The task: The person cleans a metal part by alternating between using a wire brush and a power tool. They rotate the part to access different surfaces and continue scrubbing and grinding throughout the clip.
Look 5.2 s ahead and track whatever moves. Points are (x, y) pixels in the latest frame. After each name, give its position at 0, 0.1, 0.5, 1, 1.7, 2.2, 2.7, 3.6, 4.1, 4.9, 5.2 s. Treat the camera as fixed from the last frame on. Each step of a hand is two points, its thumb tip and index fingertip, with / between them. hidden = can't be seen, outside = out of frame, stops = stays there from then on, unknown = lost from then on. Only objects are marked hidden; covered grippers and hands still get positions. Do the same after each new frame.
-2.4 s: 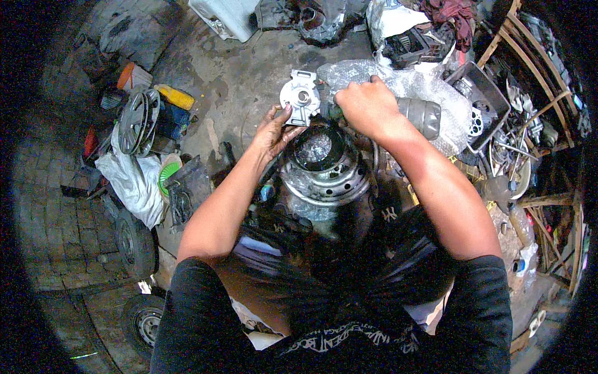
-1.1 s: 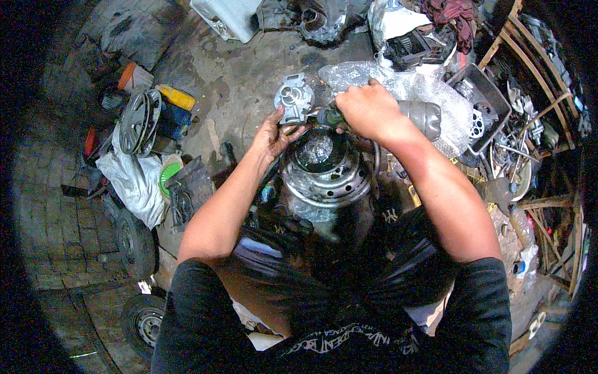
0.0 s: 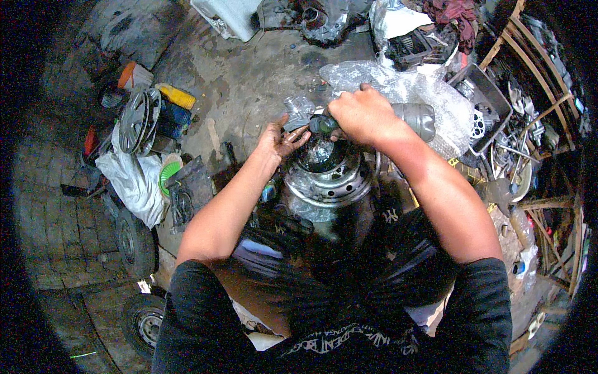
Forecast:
round silver metal housing: (298, 114) (298, 115) (296, 116) (310, 139) (318, 136) (306, 143) (301, 138) (312, 142) (310, 144) (298, 129) (292, 127)
grimy plastic bottle: (391, 122) (389, 122) (391, 124) (413, 116) (415, 179) hidden hidden hidden hidden hidden hidden
wooden-handled brush: (377, 161) (377, 161) (377, 161) (377, 161) (377, 161) (377, 161) (336, 173) (231, 129) (246, 130) (238, 133) (215, 137)
left hand: (282, 115)/(288, 118) (283, 116)/(289, 118) (285, 120)/(289, 121) (303, 127)/(302, 134) (314, 119)/(312, 126) (305, 123)/(304, 132) (295, 120)/(303, 123) (303, 124)/(315, 129) (298, 129)/(315, 135) (278, 118)/(295, 115) (273, 111)/(292, 112)
right hand: (337, 132)/(344, 117) (336, 134)/(342, 119) (345, 137)/(350, 116) (400, 118)/(410, 96) (404, 177)/(409, 162) (387, 175)/(382, 158) (382, 174)/(369, 167) (345, 132)/(335, 128) (348, 137)/(342, 126) (336, 123)/(329, 110) (322, 121)/(306, 106)

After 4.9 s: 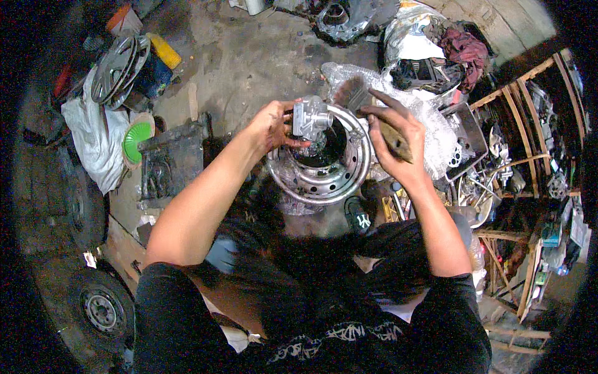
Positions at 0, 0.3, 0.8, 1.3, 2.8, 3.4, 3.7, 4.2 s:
round silver metal housing: (311, 119) (306, 116) (305, 114) (305, 120) (300, 103) (300, 98) (304, 100) (299, 98)
wooden-handled brush: (376, 119) (365, 117) (348, 121) (341, 132) (366, 109) (372, 108) (374, 115) (386, 115)
left hand: (296, 102)/(310, 104) (293, 94)/(308, 100) (294, 91)/(308, 96) (297, 80)/(321, 100) (285, 71)/(308, 81) (282, 74)/(300, 83) (286, 77)/(303, 87) (278, 73)/(295, 79)
right hand: (372, 128)/(369, 113) (367, 123)/(358, 103) (346, 132)/(339, 118) (350, 135)/(349, 114) (365, 120)/(357, 111) (373, 116)/(364, 113) (378, 117)/(374, 112) (382, 119)/(376, 115)

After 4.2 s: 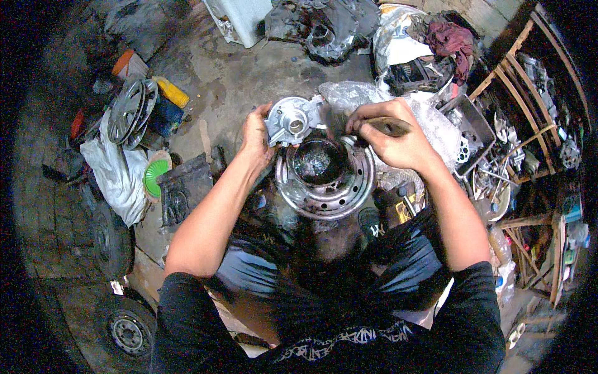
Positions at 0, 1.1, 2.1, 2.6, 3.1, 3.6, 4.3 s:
round silver metal housing: (292, 122) (302, 123) (311, 131) (301, 133) (291, 134) (297, 137) (301, 138)
wooden-handled brush: (364, 122) (367, 125) (378, 125) (365, 147) (353, 158) (353, 165) (350, 171)
left hand: (269, 103)/(286, 105) (281, 109)/(280, 115) (291, 118)/(292, 124) (281, 121)/(293, 124) (278, 129)/(293, 121) (285, 134)/(303, 124) (286, 136)/(306, 127)
right hand: (360, 127)/(356, 125) (365, 126)/(357, 125) (372, 129)/(367, 132) (361, 159)/(356, 151) (353, 181)/(349, 167) (348, 203)/(339, 176) (347, 209)/(345, 188)

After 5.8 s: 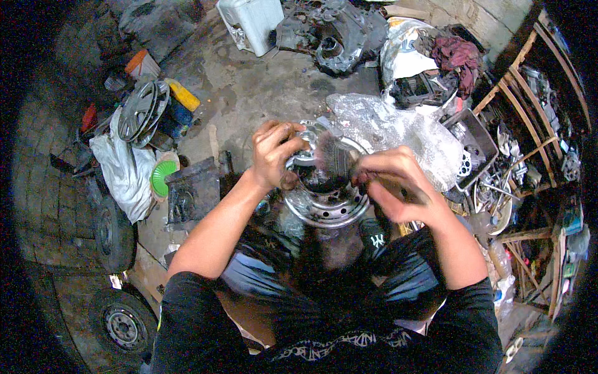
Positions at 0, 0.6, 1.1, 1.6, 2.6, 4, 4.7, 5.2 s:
round silver metal housing: (308, 145) (321, 154) (322, 168) (328, 173) (329, 173) (331, 180) (330, 178) (331, 175)
wooden-handled brush: (368, 173) (392, 135) (377, 149) (382, 141) (377, 155) (407, 152) (400, 167) (391, 150)
left hand: (310, 178)/(300, 145) (311, 186)/(310, 160) (318, 191)/(321, 175) (326, 210)/(329, 180) (324, 201)/(323, 176) (330, 217)/(330, 192) (326, 208)/(327, 186) (324, 212)/(323, 188)
right hand: (370, 176)/(366, 165) (386, 138)/(382, 142) (377, 166)/(372, 164) (379, 158)/(376, 148) (377, 156)/(375, 160) (405, 151)/(403, 160) (404, 167)/(405, 173) (391, 140)/(393, 153)

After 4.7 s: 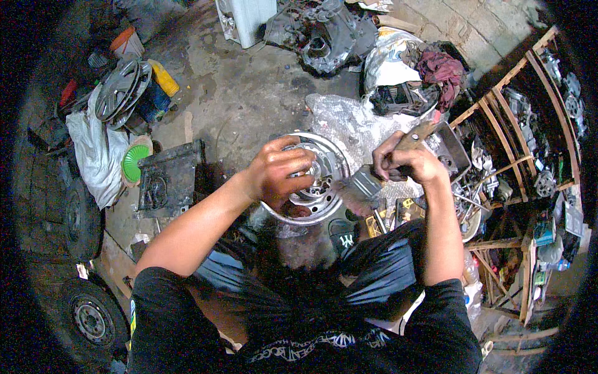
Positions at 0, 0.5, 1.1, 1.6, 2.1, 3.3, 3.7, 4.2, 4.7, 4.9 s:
round silver metal housing: (313, 172) (314, 170) (313, 169) (312, 168) (312, 168) (291, 155) (284, 146) (286, 144) (281, 140) (279, 141)
wooden-handled brush: (384, 168) (376, 151) (382, 168) (373, 151) (387, 132) (381, 130) (362, 132) (360, 146) (346, 148) (352, 141)
left hand: (306, 202)/(309, 180) (304, 206)/(306, 182) (300, 204)/(306, 178) (299, 187)/(303, 175) (302, 195)/(303, 175) (248, 129)/(286, 140) (243, 132)/(277, 136) (241, 134)/(282, 137) (255, 125)/(279, 124) (252, 126)/(276, 124)
right hand: (388, 168)/(387, 174) (378, 141)/(378, 154) (383, 164)/(381, 173) (379, 148)/(374, 159) (382, 130)/(379, 139) (376, 129)/(363, 115) (357, 145)/(347, 132) (355, 146)/(346, 133) (346, 149)/(334, 137) (343, 149)/(336, 135)

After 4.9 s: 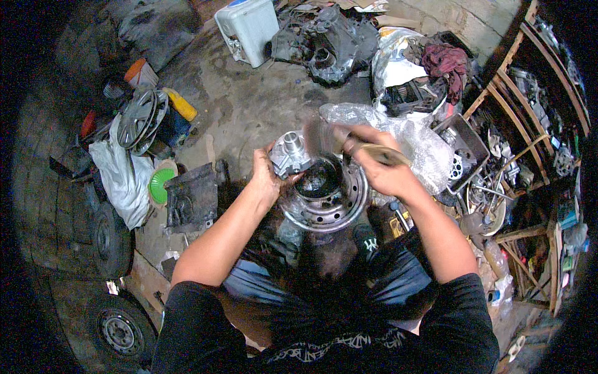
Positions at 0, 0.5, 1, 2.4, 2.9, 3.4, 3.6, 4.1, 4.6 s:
round silver metal housing: (291, 154) (287, 154) (288, 143) (299, 134) (294, 132) (296, 133) (299, 130) (292, 134) (290, 133)
wooden-handled brush: (353, 146) (347, 150) (345, 145) (324, 169) (328, 178) (327, 188) (332, 169) (318, 192) (339, 163)
left hand: (264, 143)/(287, 139) (260, 149)/(279, 144) (267, 144)/(287, 137) (281, 125)/(290, 141) (291, 119)/(284, 140) (285, 125)/(279, 146) (287, 123)/(281, 145) (278, 126)/(278, 148) (264, 120)/(276, 128)
right hand: (345, 154)/(339, 142) (342, 164)/(331, 138) (336, 157)/(330, 132) (331, 177)/(320, 159) (328, 171)/(315, 165) (325, 184)/(322, 183) (327, 177)/(322, 172) (321, 195)/(316, 187) (333, 168)/(331, 151)

